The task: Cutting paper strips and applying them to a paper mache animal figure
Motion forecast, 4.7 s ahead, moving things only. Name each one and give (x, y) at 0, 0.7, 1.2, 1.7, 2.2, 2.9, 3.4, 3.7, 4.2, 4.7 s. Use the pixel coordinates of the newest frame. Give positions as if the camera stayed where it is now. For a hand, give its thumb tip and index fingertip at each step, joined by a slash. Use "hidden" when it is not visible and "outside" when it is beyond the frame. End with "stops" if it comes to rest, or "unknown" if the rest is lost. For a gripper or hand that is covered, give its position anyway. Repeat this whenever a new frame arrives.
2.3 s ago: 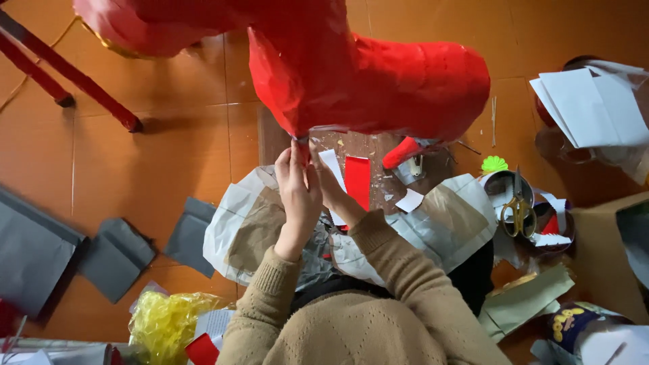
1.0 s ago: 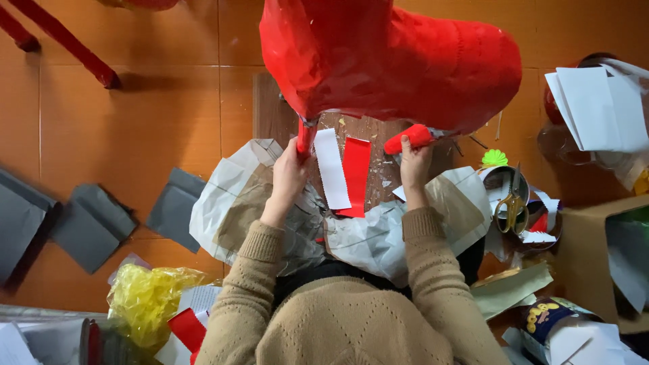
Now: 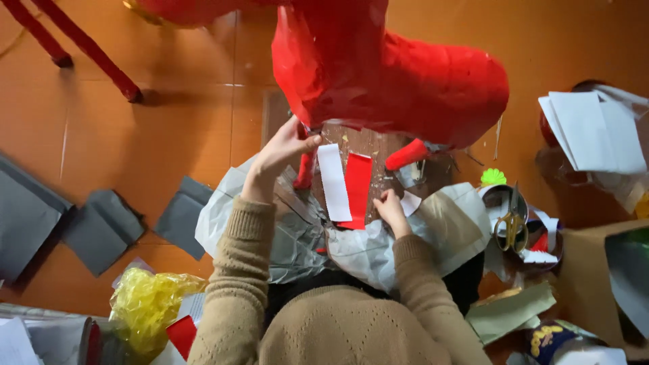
red paper mache horse: (375, 76) (289, 35) outside outside outside (81, 115) stops
white paper strip: (334, 182) (334, 182) (334, 182) (334, 182) (334, 182) (334, 182) (334, 182) (334, 182) (321, 177) (306, 191)
left hand: (330, 141)/(320, 103) (257, 97)/(253, 83) (28, 67)/(12, 64) (20, 69)/(16, 66) (51, 88)/(26, 73) (160, 211)/(166, 217) (159, 218)/(150, 205) (218, 197)/(222, 186) (318, 188)/(323, 194) (311, 198)/(310, 188)
right hand: (374, 200)/(383, 196) (377, 195)/(384, 192) (381, 196)/(388, 194) (383, 196)/(393, 196) (381, 193)/(389, 195) (372, 188)/(381, 188) (366, 190)/(369, 185) (346, 204)/(347, 203) (328, 209)/(325, 206) (349, 205)/(369, 192)

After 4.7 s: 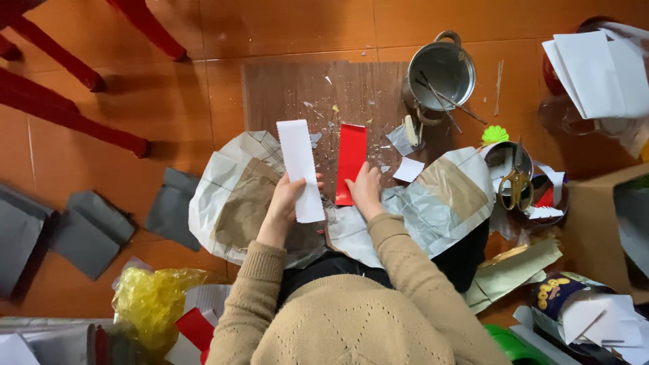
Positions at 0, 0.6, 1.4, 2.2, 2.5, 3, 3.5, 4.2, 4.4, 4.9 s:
white paper strip: (300, 170) (90, 312) hidden hidden hidden hidden (216, 352) hidden hidden hidden
red paper strip with serrated edge: (351, 162) (351, 157) (318, 172) (282, 233) (305, 245) (306, 223) (325, 190) (263, 212) (269, 235) (302, 254)
folded red paper strips: hidden hidden hidden (268, 316) outside (221, 279) outside outside stops
left hand: (307, 178)/(304, 167) (123, 302)/(85, 311) (226, 253)/(227, 246) (292, 218)/(292, 200) (322, 260)/(334, 249) (254, 216)/(249, 202) outside/(153, 357) (229, 255)/(238, 246) (267, 207)/(295, 199) (305, 246)/(319, 224)
right hand: (347, 180)/(368, 163) (345, 171)/(366, 152) (323, 181)/(326, 160) (322, 226)/(315, 204) (318, 214)/(311, 207) (340, 190)/(337, 189) (356, 171)/(354, 168) (296, 223)/(296, 224) (269, 286)/(268, 285) (331, 230)/(326, 203)

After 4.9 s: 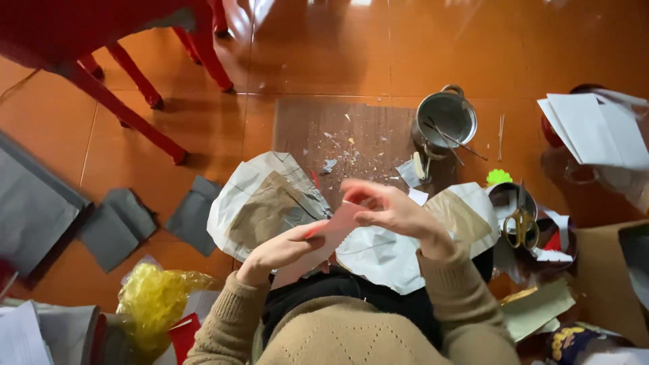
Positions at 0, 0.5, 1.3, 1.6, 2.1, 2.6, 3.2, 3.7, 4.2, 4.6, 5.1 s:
red paper strip with serrated edge: (319, 243) (340, 200) (341, 235) (335, 252) (321, 251) (312, 231) (252, 226) (258, 246) (272, 241) (320, 244) (323, 246)
left hand: (322, 240)/(336, 223) (292, 215)/(291, 203) (270, 252)/(277, 258) (268, 273)/(283, 263) (330, 239)/(336, 245) (324, 221)/(330, 222) (258, 212)/(261, 211) (263, 233)/(266, 232) (283, 229)/(284, 224) (332, 234)/(336, 237) (334, 240)/(337, 245)
right hand: (349, 216)/(346, 195) (390, 184)/(394, 182) (417, 225)/(410, 222) (399, 221)/(387, 232) (379, 189)/(365, 174) (341, 208)/(339, 176) (279, 259)/(286, 236) (290, 264)/(290, 260) (341, 210)/(332, 209) (339, 216)/(345, 192) (346, 210)/(349, 202)

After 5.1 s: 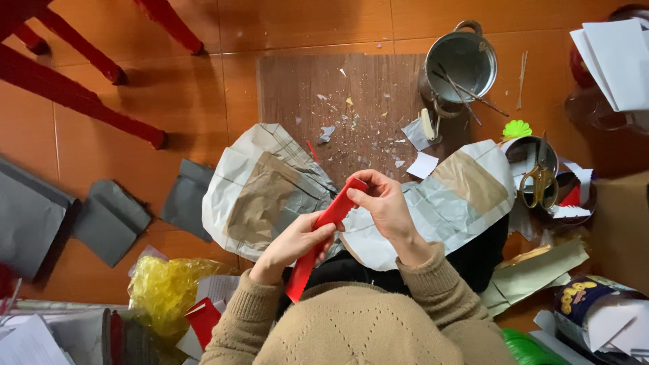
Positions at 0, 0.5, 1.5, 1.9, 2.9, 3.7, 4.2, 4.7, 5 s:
red paper strip with serrated edge: (324, 233) (325, 235) (334, 217) (359, 195) (378, 166) (387, 158) (308, 158) (320, 202) (325, 203)
left hand: (336, 226)/(339, 229) (337, 224)/(341, 240) (341, 201)/(346, 218) (355, 207)/(360, 218) (357, 188)/(358, 187) (348, 202)/(350, 201) (343, 167)/(327, 146) (329, 171)/(323, 168) (335, 197)/(328, 192)
right hand: (346, 192)/(350, 181) (349, 187)/(353, 184) (352, 167)/(341, 182) (373, 161)/(340, 161) (359, 168)/(347, 176) (369, 153)/(356, 163) (329, 184)/(332, 189) (516, 178)/(516, 160) (533, 190)/(540, 174)

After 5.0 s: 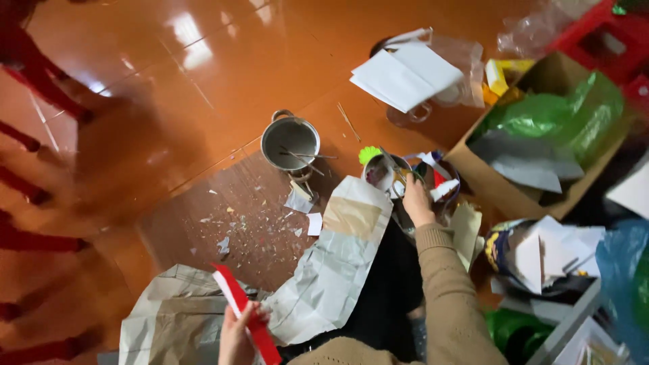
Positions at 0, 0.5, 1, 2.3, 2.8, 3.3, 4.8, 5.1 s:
red paper strip with serrated edge: (246, 314) (154, 280) (128, 301) (153, 311) (168, 322) (207, 315) (217, 338) (213, 323)
gold-handled scissors: (402, 174) (343, 234) (251, 355) outside (246, 343) (244, 351) (247, 279) (230, 289)
left hand: (252, 303)/(245, 302) (142, 271)/(142, 261) (113, 294)/(115, 288) (136, 316)/(161, 305) (135, 320)/(153, 301) (174, 300)/(174, 292) (199, 313)/(191, 306) (199, 323)/(200, 318)
right hand: (413, 190)/(408, 176) (343, 258)/(338, 238) (271, 333)/(241, 364) (220, 345)/outside (242, 340)/(233, 348) (236, 348)/(228, 353) (229, 317)/(225, 288) (222, 300)/(203, 287)

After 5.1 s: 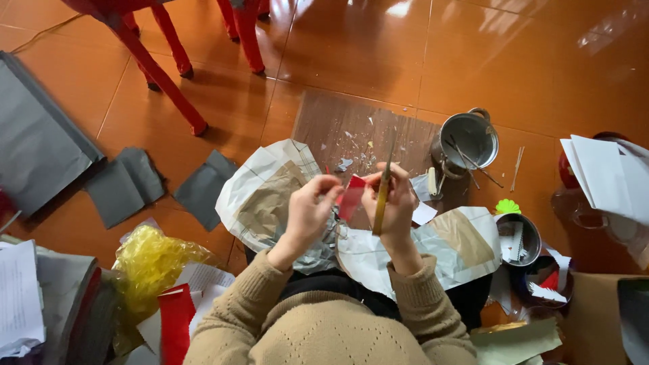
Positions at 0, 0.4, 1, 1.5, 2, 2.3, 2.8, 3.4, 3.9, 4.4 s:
red paper strip with serrated edge: (351, 197) (333, 180) (315, 156) (321, 162) (320, 166) (315, 148) (313, 167) (320, 181) (326, 194) (337, 194)
gold-handled scissors: (384, 188) (345, 224) (343, 233) (344, 229) (342, 233) (342, 225) (338, 233) (337, 220) (339, 218) (348, 217)
left hand: (342, 188)/(345, 185) (334, 176)/(342, 174) (312, 151)/(324, 144) (317, 153)/(329, 146) (311, 146)/(322, 139) (314, 148)/(324, 142) (305, 143)/(315, 139) (311, 148)/(322, 147) (319, 152)/(334, 155) (342, 166)/(336, 170)
right hand: (367, 189)/(378, 168) (335, 230)/(333, 213) (336, 248)/(331, 221) (335, 242)/(328, 223) (331, 241)/(329, 233) (330, 238)/(327, 227) (329, 239)/(326, 235) (325, 231)/(323, 224) (330, 227)/(325, 223) (337, 219)/(333, 214)

